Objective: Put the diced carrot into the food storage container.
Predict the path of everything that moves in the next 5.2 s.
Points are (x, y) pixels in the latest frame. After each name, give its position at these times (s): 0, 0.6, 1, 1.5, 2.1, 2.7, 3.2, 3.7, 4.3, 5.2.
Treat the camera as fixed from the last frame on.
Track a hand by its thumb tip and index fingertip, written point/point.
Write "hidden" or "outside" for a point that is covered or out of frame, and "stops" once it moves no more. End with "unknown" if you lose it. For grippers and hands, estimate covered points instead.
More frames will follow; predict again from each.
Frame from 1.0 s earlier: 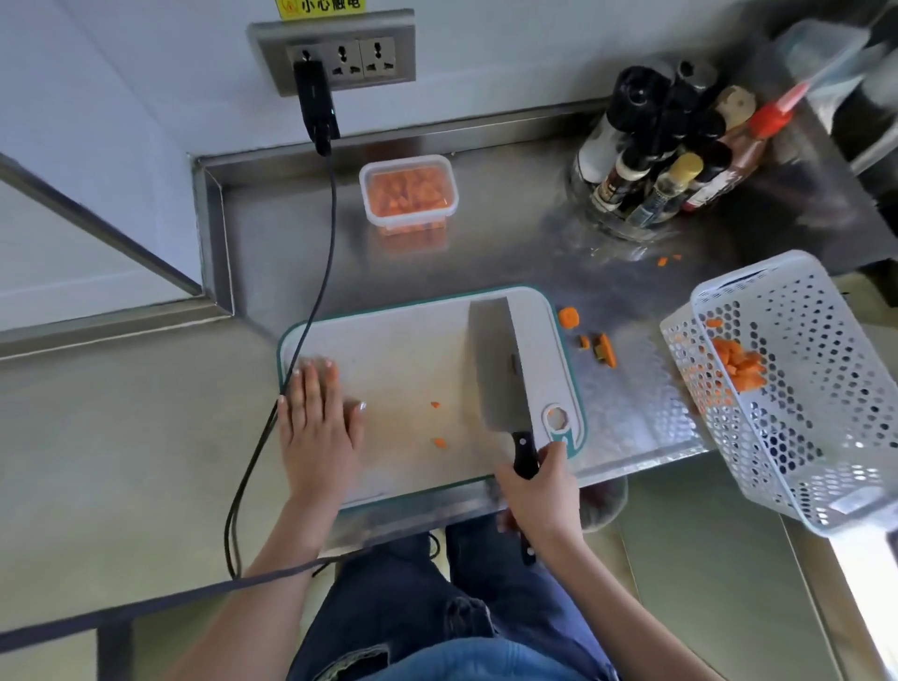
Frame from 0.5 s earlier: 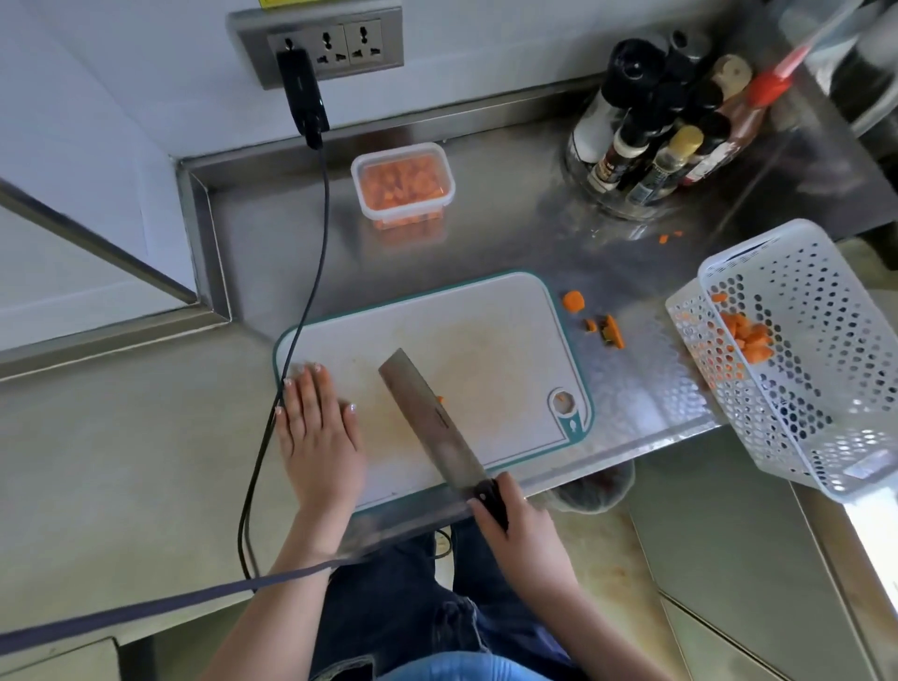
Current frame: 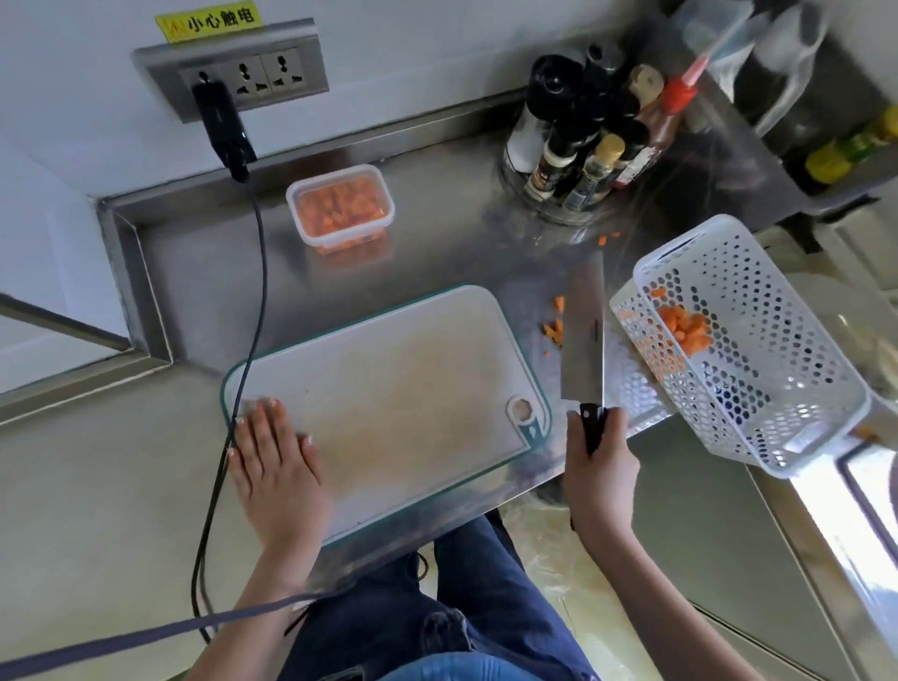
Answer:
cleaver with black handle: (585, 358) (618, 384) (612, 368) (639, 429) (661, 438) (623, 421) (608, 403) (658, 418) (694, 503) (701, 434)
white perforated plastic basket: (739, 344) (739, 344) (739, 344) (739, 344) (763, 358) (728, 304) (719, 292) (729, 289) (743, 292) (764, 292)
carrot end scraps: (556, 323) (625, 361) (642, 359) (642, 359) (642, 359) (642, 359) (642, 359) (662, 378) (670, 471) hidden
left hand: (299, 440)/(268, 408) (300, 442)/(269, 410) (299, 440)/(269, 408) (303, 437)/(273, 411) (657, 311)/(689, 307) (652, 246)/(635, 241) (629, 245)/(614, 247) (676, 204)/(647, 201) (680, 206)/(649, 202) (670, 204)/(643, 200)
right hand: (576, 414)/(588, 434) (592, 435)/(599, 456) (564, 410)/(574, 435) (580, 454)/(578, 477) (586, 452)/(592, 476) (561, 473)/(563, 475) (590, 437)/(575, 460) (595, 431)/(599, 457) (635, 488)/(632, 509) (630, 448)/(631, 471)

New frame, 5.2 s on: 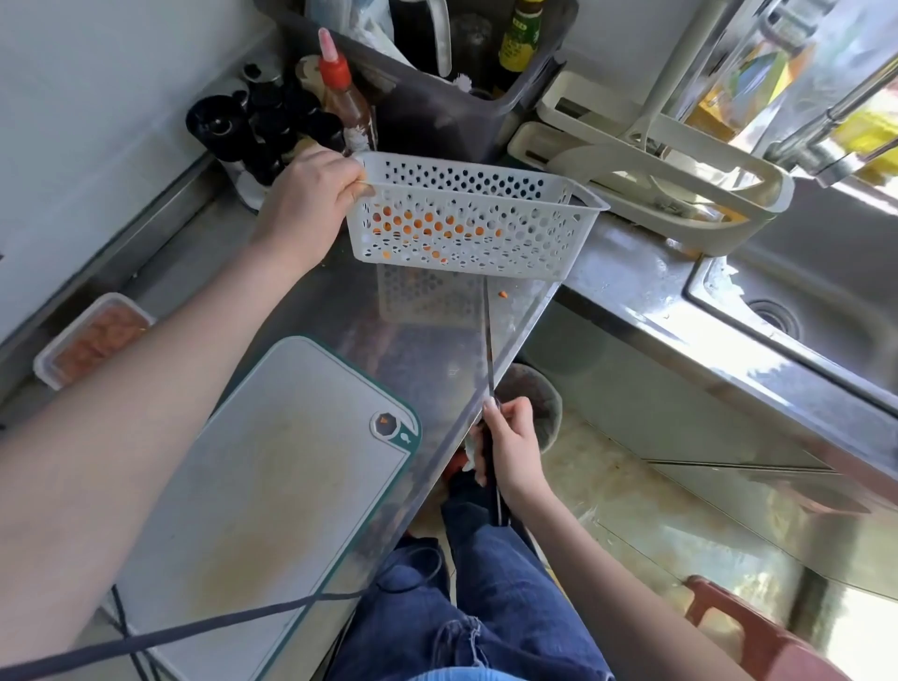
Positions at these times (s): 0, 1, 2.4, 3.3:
cleaver with black handle: (490, 372) (532, 416) (283, 435) (283, 435)
white perforated plastic basket: (473, 216) (469, 217) (375, 280) (375, 280)
white cutting board with green rim: (255, 508) (255, 508) (269, 479) (267, 475)
small clear food container of diced carrot: (93, 341) (93, 341) (93, 341) (138, 394)
left hand: (368, 180)/(348, 188) (342, 252)/(366, 227) (212, 617)/(185, 612) (193, 675)/(179, 659)
right hand: (489, 400)/(499, 420) (567, 473)/(591, 476) (384, 402)/(371, 364) (162, 399)/(99, 390)

